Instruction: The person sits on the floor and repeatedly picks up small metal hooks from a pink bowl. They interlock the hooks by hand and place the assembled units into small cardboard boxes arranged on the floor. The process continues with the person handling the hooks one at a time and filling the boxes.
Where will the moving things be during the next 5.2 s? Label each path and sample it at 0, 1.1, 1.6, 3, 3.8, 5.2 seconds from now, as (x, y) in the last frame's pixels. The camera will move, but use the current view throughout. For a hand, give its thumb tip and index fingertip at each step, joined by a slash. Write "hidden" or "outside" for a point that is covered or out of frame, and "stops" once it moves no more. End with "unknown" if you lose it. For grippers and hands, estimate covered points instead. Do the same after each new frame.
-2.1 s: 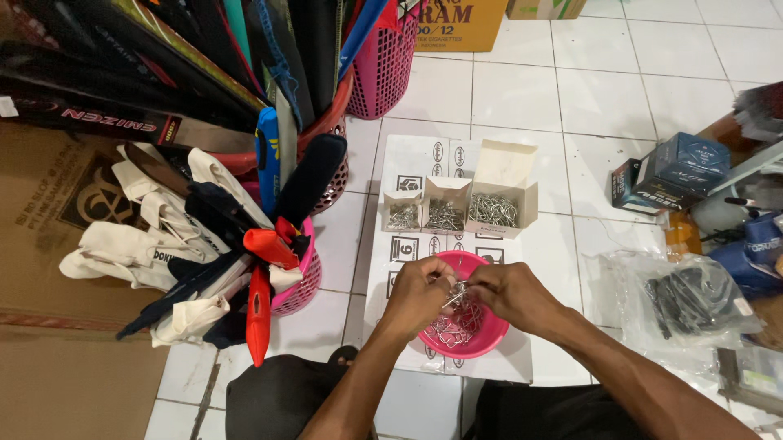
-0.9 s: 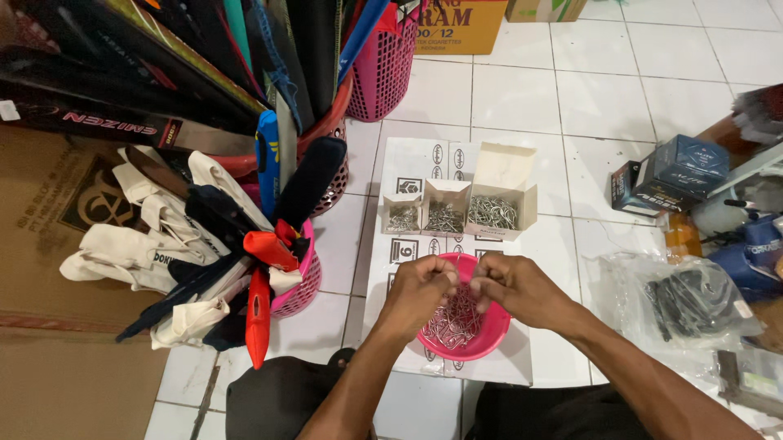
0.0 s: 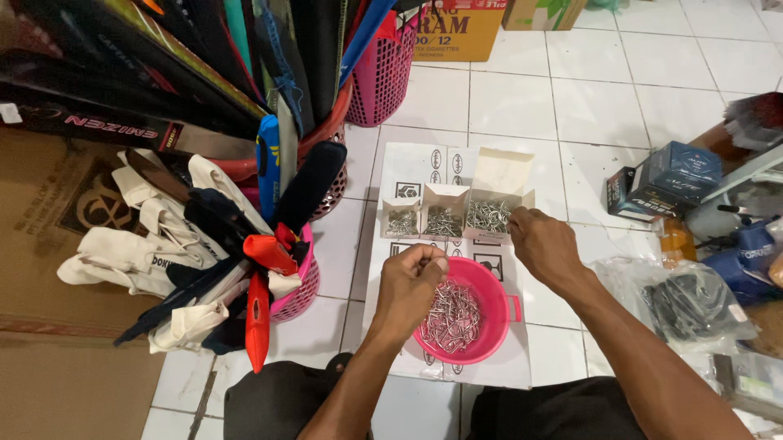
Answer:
small silver metal hook: hidden hidden (443, 305) (463, 261) (510, 220) hidden
left hand: (441, 268)/(448, 265) (433, 257)/(440, 254) (433, 256)/(440, 254) (457, 270)/(463, 267) (447, 264)/(452, 262) (440, 260)/(447, 256)
right hand: (514, 226)/(514, 226) (439, 324)/(452, 333) (458, 315)/(453, 322) (466, 275)/(469, 276) (516, 227)/(516, 224) (446, 301)/(444, 300)

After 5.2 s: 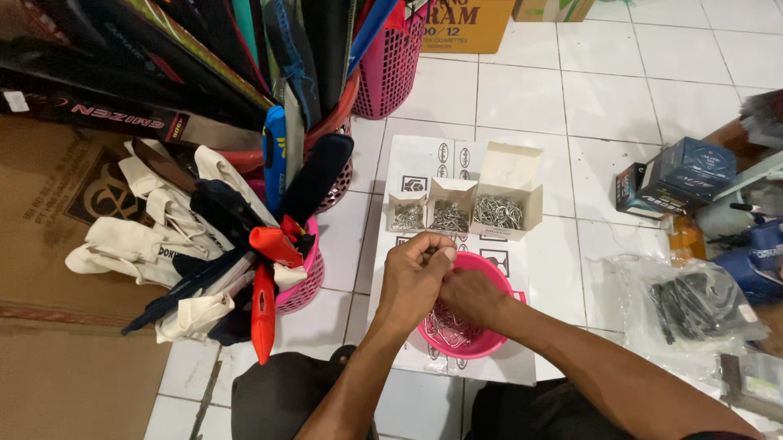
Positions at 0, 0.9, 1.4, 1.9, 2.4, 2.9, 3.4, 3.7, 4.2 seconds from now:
left hand: (449, 254)/(456, 250) (452, 257)/(462, 254) (461, 276)/(470, 271) (467, 274)/(477, 274) (447, 265)/(455, 263) (451, 265)/(455, 263) (452, 271)/(456, 266) (456, 273)/(461, 273) (448, 272)/(457, 272)
right hand: (452, 295)/(451, 294) (455, 290)/(464, 293) (472, 293)/(468, 300) (476, 289)/(477, 297) (475, 297)/(465, 300) (480, 283)/(466, 278) (473, 281)/(472, 290) (476, 290)/(469, 289) (472, 290)/(467, 291)

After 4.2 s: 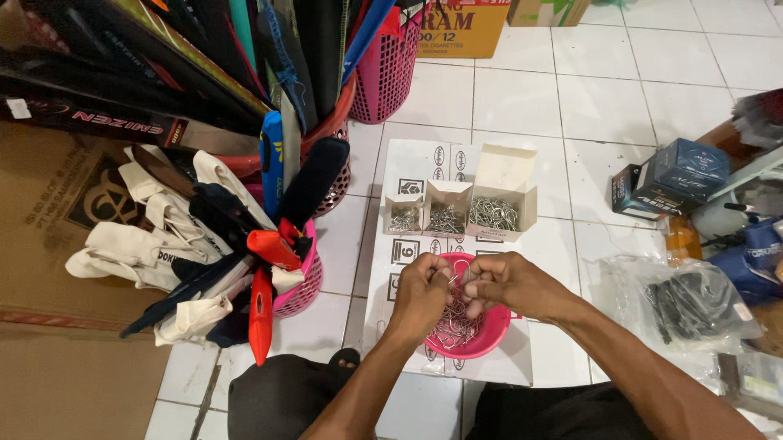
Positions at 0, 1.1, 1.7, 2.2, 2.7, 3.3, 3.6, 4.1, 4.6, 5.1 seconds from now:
small silver metal hooks: (460, 284) (465, 281) (469, 270) (506, 215) hidden hidden hidden hidden hidden hidden
small silver metal hook: hidden hidden hidden hidden hidden hidden (450, 289) (468, 281) stops
left hand: (443, 274)/(452, 274) (464, 277)/(470, 273) (462, 272)/(466, 268) (449, 263)/(456, 260) (438, 253)/(445, 250) (438, 253)/(445, 248) (436, 251)/(442, 247) (453, 280)/(461, 277) (463, 281)/(470, 276) (461, 282)/(468, 279)
right hand: (466, 291)/(462, 292) (473, 283)/(470, 287) (473, 275)/(467, 277) (505, 219)/(516, 222) (443, 310)/(436, 304) (448, 311)/(450, 308) (474, 309)/(459, 297) (478, 283)/(476, 290) (474, 289)/(474, 298) (475, 285)/(472, 291)

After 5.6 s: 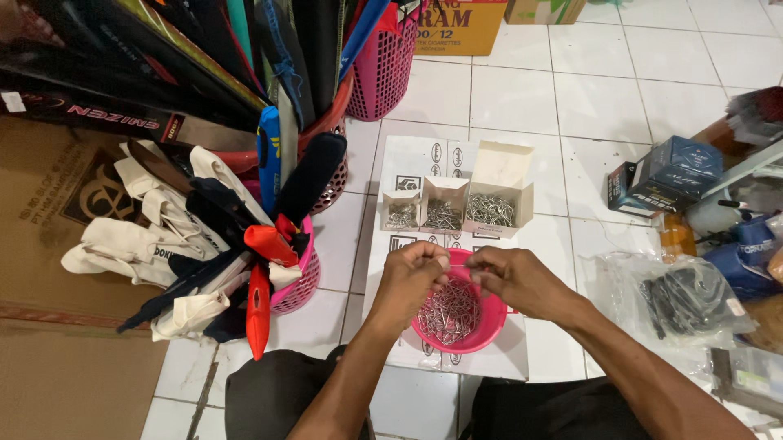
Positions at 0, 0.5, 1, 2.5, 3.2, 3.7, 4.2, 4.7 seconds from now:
small silver metal hook: hidden hidden hidden hidden (451, 282) (460, 270) (465, 265) (446, 238)
left hand: (444, 263)/(449, 260) (459, 272)/(462, 271) (461, 273)/(463, 274) (405, 233)/(412, 233) (438, 270)/(447, 271) (446, 270)/(453, 272) (453, 268)/(457, 267) (403, 230)/(411, 227)
right hand: (478, 279)/(463, 272) (477, 257)/(466, 252) (469, 259)/(465, 248) (442, 306)/(438, 301) (462, 285)/(456, 294) (469, 263)/(464, 263) (470, 257)/(464, 260) (452, 239)/(447, 240)

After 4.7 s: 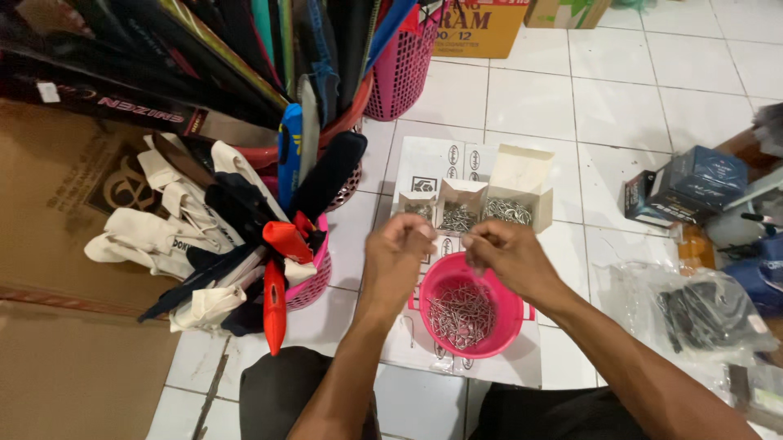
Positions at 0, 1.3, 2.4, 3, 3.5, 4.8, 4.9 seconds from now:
small silver metal hook: hidden hidden (473, 270) (468, 270) (474, 265) (422, 215) (412, 210)
left hand: (423, 233)/(431, 230) (416, 231)/(426, 230) (462, 266)/(469, 268) (463, 268)/(466, 267) (469, 275)/(471, 278) (396, 225)/(406, 223) (397, 226)/(405, 223)
right hand: (471, 243)/(466, 244) (456, 312)/(454, 310) (479, 265)/(469, 256) (485, 272)/(467, 271) (496, 261)/(481, 264) (427, 221)/(426, 219) (427, 222)/(420, 219)

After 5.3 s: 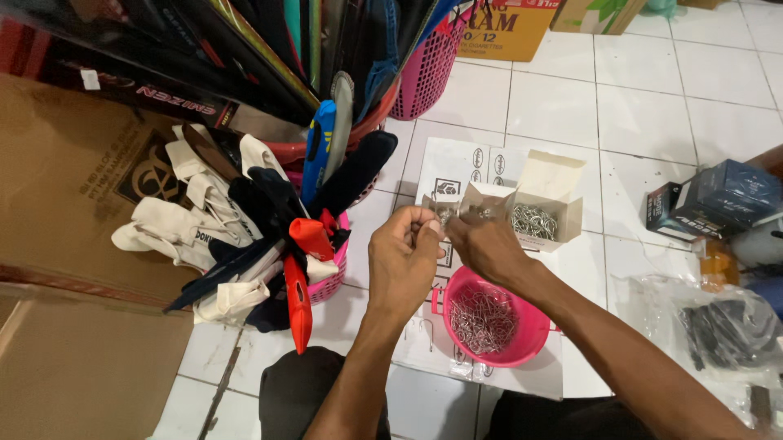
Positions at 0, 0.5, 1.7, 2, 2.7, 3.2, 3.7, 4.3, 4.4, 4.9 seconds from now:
left hand: (429, 229)/(438, 227) (438, 235)/(448, 233) (483, 283)/(496, 281) (504, 297)/(510, 296) (492, 292)/(503, 290) (499, 285)/(503, 286) (489, 290)/(495, 291) (489, 283)/(494, 281) stops
right hand: (452, 237)/(452, 231) (464, 325)/(456, 309) (527, 288)/(522, 295) (532, 278)/(533, 287) (531, 287)/(536, 294) (530, 315)/(513, 318) (514, 325)/(509, 327) (520, 307)/(517, 318) (529, 299)/(517, 306) (515, 315)/(507, 314)

